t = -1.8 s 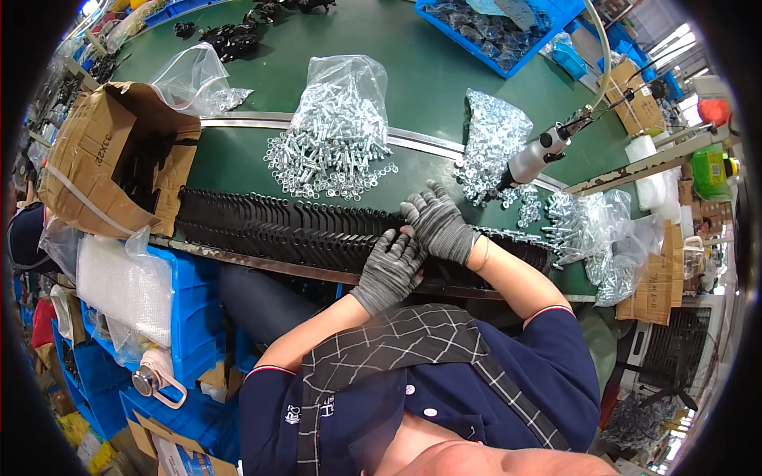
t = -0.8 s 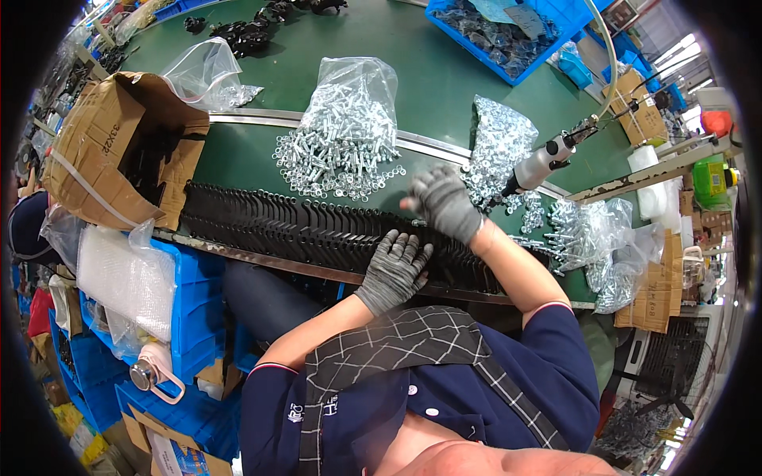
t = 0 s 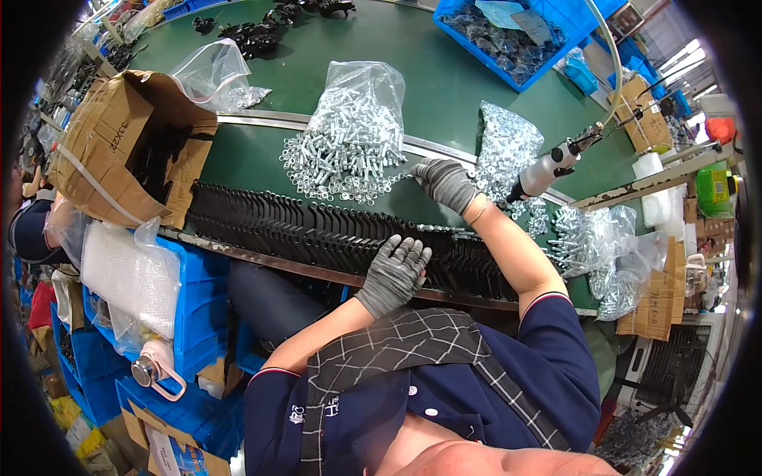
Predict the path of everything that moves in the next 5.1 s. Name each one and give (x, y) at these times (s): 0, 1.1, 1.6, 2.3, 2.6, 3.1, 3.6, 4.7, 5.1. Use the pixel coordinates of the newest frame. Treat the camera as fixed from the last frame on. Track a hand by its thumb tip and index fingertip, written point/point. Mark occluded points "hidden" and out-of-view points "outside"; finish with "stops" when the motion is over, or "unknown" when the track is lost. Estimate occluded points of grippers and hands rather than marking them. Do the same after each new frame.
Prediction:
silver bolt: (407, 176) (415, 227) hidden hidden hidden (414, 224) (414, 224) hidden hidden
silver bolt: hidden hidden hidden hidden hidden (391, 156) (412, 176) (405, 227) (404, 227)
right hand: (421, 177)/(416, 172) (414, 226)/(416, 219) (410, 229)/(415, 214) (410, 230)/(412, 210) (409, 231)/(411, 208) (390, 158)/(399, 150) (418, 183)/(421, 180) (411, 231)/(407, 222) (409, 232)/(407, 224)

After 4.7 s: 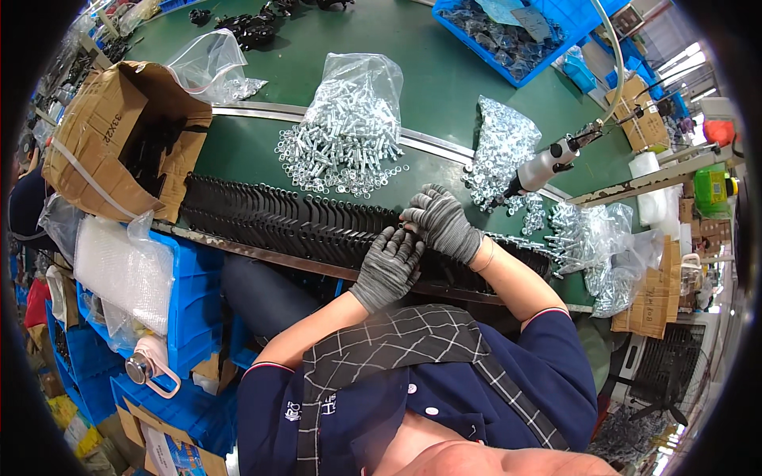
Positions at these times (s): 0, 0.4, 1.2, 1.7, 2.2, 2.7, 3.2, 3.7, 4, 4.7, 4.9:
right hand: (409, 225)/(405, 216) (407, 226)/(405, 218) (403, 222)/(404, 212) (400, 222)/(403, 204) (402, 220)/(401, 202) (406, 223)/(404, 210) (402, 222)/(403, 207) (401, 220)/(401, 200) (401, 221)/(398, 204) (400, 184)/(407, 176) (401, 145)/(406, 144)

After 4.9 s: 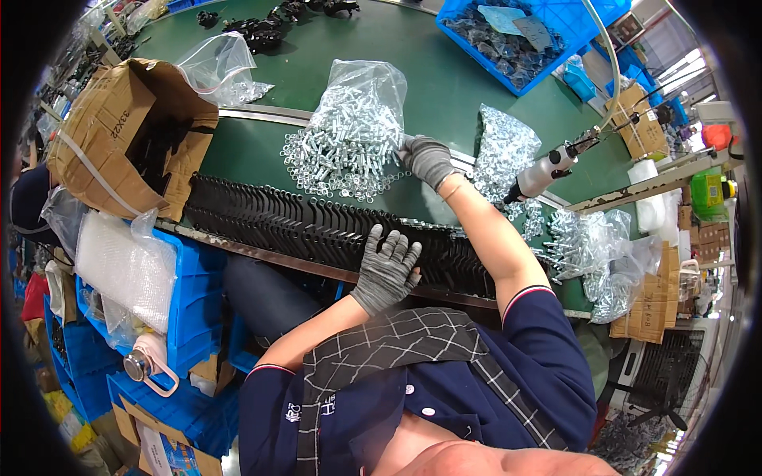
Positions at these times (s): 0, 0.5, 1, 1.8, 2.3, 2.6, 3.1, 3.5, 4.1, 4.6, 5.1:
silver bolt: (396, 156) (406, 173) (402, 176) (401, 196) (394, 220) hidden hidden hidden hidden hidden hidden
right hand: (403, 151)/(407, 150) (416, 170)/(411, 175) (411, 176)/(413, 175) (403, 201)/(404, 195) (394, 223)/(400, 215) (394, 218)/(400, 210) (397, 223)/(397, 214) (399, 223)/(401, 214) (394, 221)/(399, 205) (388, 223)/(395, 206) (418, 236)/(424, 214)

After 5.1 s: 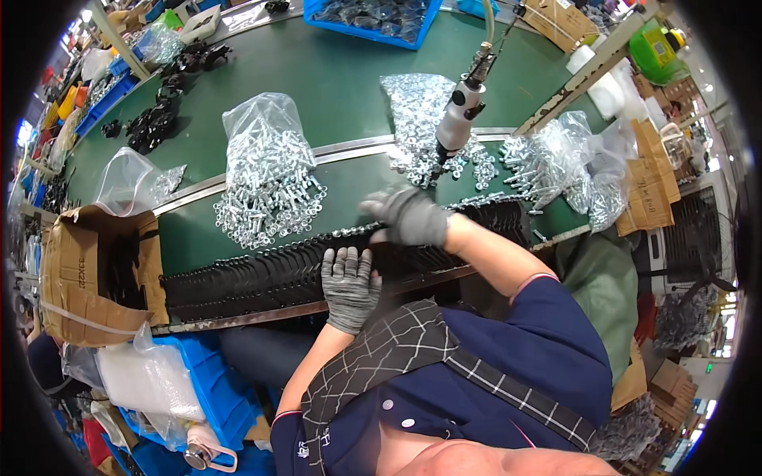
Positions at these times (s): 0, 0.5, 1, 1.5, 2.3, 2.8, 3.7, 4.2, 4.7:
right hand: (371, 238)/(367, 214) (401, 233)/(398, 213) (397, 228)/(394, 215) (392, 230)/(396, 221) (399, 230)/(402, 218) (410, 230)/(411, 215) (479, 217)/(473, 196) stops

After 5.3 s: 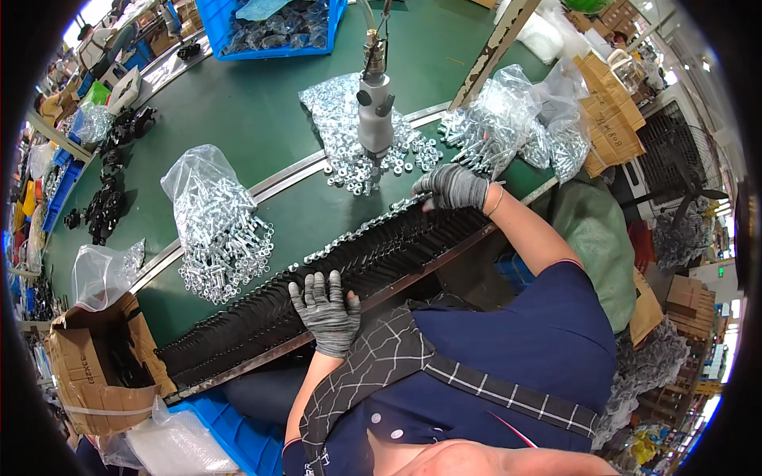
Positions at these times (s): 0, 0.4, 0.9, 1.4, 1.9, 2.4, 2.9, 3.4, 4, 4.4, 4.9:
silver bolt: hidden hidden hidden hidden hidden hidden hidden hidden hidden (246, 216) (279, 208)
left hand: (350, 294)/(333, 275) (354, 293)/(336, 273) (355, 292)/(337, 273) (354, 292)/(336, 273) (357, 293)/(338, 274) (365, 290)/(341, 269) (336, 305)/(312, 284) (341, 307)/(317, 283) stops
right hand: (424, 212)/(409, 192) (376, 258)/(360, 217) (396, 228)/(382, 210) (402, 221)/(390, 206) (376, 297)/(335, 271) (390, 291)/(350, 270) (364, 308)/(322, 286) (366, 304)/(327, 284) (333, 269)/(302, 258) (254, 216)/(253, 214) (286, 206)/(285, 201)

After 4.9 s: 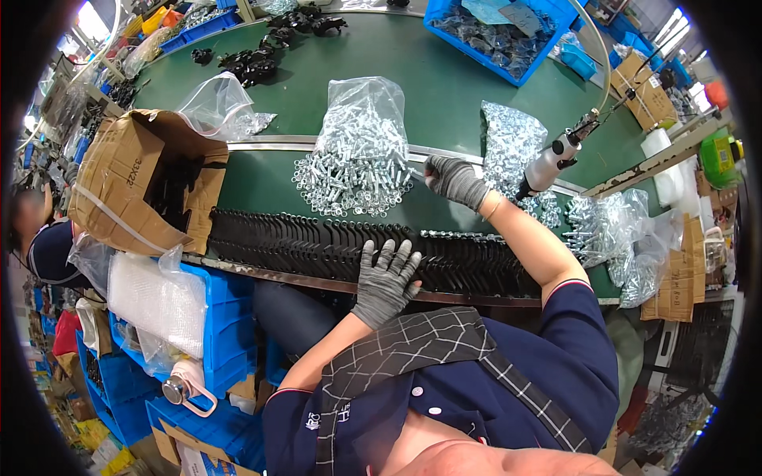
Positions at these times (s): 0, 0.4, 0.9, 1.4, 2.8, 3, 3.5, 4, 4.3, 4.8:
silver bolt: (419, 176) (419, 171) (414, 180) (410, 225) hidden hidden hidden hidden hidden hidden
silver bolt: hidden hidden hidden hidden hidden hidden hidden hidden (418, 176) (412, 198)
right hand: (426, 179)/(426, 174) (425, 174)/(423, 167) (423, 186)/(419, 184) (413, 233)/(414, 224) (389, 212)/(397, 229) (382, 198)/(385, 218) (382, 191)/(381, 210) (373, 175)/(364, 189) (415, 184)/(415, 189) (429, 206)/(425, 204)

